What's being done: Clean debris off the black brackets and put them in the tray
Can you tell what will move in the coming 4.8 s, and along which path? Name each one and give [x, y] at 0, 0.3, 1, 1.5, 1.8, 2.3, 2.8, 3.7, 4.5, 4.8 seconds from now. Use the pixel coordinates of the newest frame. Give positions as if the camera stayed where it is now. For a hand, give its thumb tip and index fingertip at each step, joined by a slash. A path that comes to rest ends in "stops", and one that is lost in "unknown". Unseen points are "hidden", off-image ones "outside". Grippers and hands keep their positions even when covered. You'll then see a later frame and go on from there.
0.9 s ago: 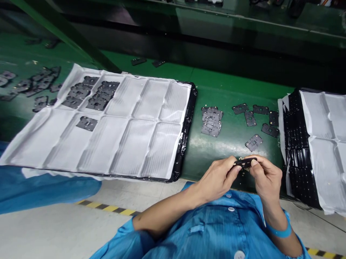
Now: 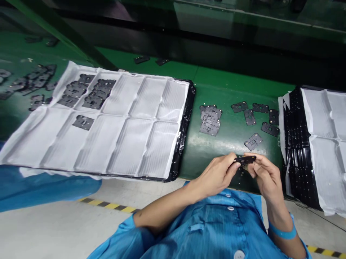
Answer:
black plastic bracket: [245, 160] [244, 162] [242, 164] [242, 164] [242, 165] [240, 165] [242, 163] [237, 163] [237, 162] [243, 157]
left hand: [239, 164]/[232, 171] [235, 159]/[229, 171] [233, 157]/[226, 169] [232, 160]/[226, 170] [232, 161]/[226, 172] [229, 158]/[224, 169] [228, 173]/[227, 172] [233, 166]/[236, 163] [231, 169]/[237, 166] [227, 161]/[230, 154]
right hand: [254, 163]/[244, 158] [249, 162]/[244, 161] [247, 168]/[241, 166] [246, 167]/[241, 165] [246, 167]/[240, 165] [244, 169]/[239, 166] [248, 165]/[243, 163] [244, 164]/[238, 158] [242, 164]/[237, 161] [246, 159]/[242, 156]

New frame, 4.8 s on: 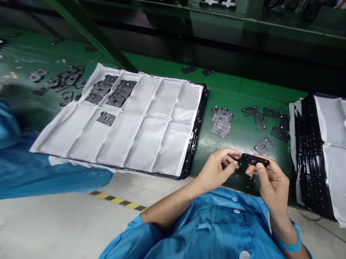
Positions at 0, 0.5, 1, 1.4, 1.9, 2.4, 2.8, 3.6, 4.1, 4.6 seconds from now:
black plastic bracket: [255, 160] [249, 162] [248, 161] [246, 161] [246, 164] [247, 164] [247, 165] [244, 169] stops
left hand: [238, 163]/[241, 157] [245, 159]/[246, 157] [244, 158]/[246, 156] [243, 156]/[245, 156] [242, 157]/[242, 158] [243, 158]/[241, 163] [244, 160]/[242, 165] [240, 167]/[242, 169] [242, 165]/[240, 168] [239, 164]/[238, 169]
right hand: [258, 162]/[253, 159] [251, 166]/[247, 167] [250, 164]/[246, 168] [248, 165]/[244, 170] [252, 165]/[248, 159] [255, 165]/[249, 161] [255, 164]/[248, 163] [253, 164]/[245, 165] [251, 165]/[245, 162] [251, 166]/[245, 163]

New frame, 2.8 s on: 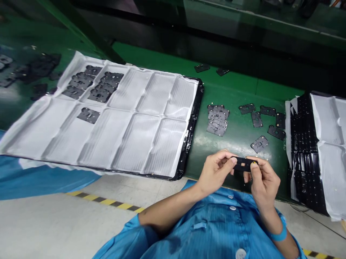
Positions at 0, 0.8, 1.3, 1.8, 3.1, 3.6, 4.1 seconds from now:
black plastic bracket: [244, 164] [241, 168] [241, 168] [239, 169] [216, 132] stops
black plastic bracket: [259, 144] [259, 144] [259, 144] [259, 144] [261, 145] [268, 151] [265, 155]
black plastic bracket: [202, 68] [202, 68] [202, 68] [202, 68] [202, 68] [231, 71] hidden
left hand: [242, 159]/[239, 164] [237, 166]/[239, 168] [240, 164]/[236, 167] [236, 164]/[235, 168] [209, 128]/[209, 127] [229, 82]/[224, 74] unknown
right hand: [252, 163]/[245, 161] [249, 162]/[242, 163] [248, 164]/[242, 160] [248, 165]/[241, 162] [255, 142]/[264, 134] [263, 145]/[263, 144] [262, 152]/[260, 150]

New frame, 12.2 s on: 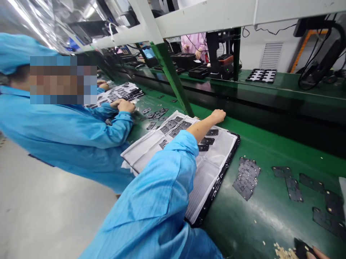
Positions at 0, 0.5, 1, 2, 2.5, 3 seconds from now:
black plastic bracket: [282, 172] [282, 172] [282, 172] [282, 159] [222, 146] hidden
left hand: [226, 120]/[224, 115] [224, 138]/[226, 138] [229, 143]/[231, 142] [275, 158]/[275, 159] [221, 147]/[224, 142] [223, 149]/[224, 145]

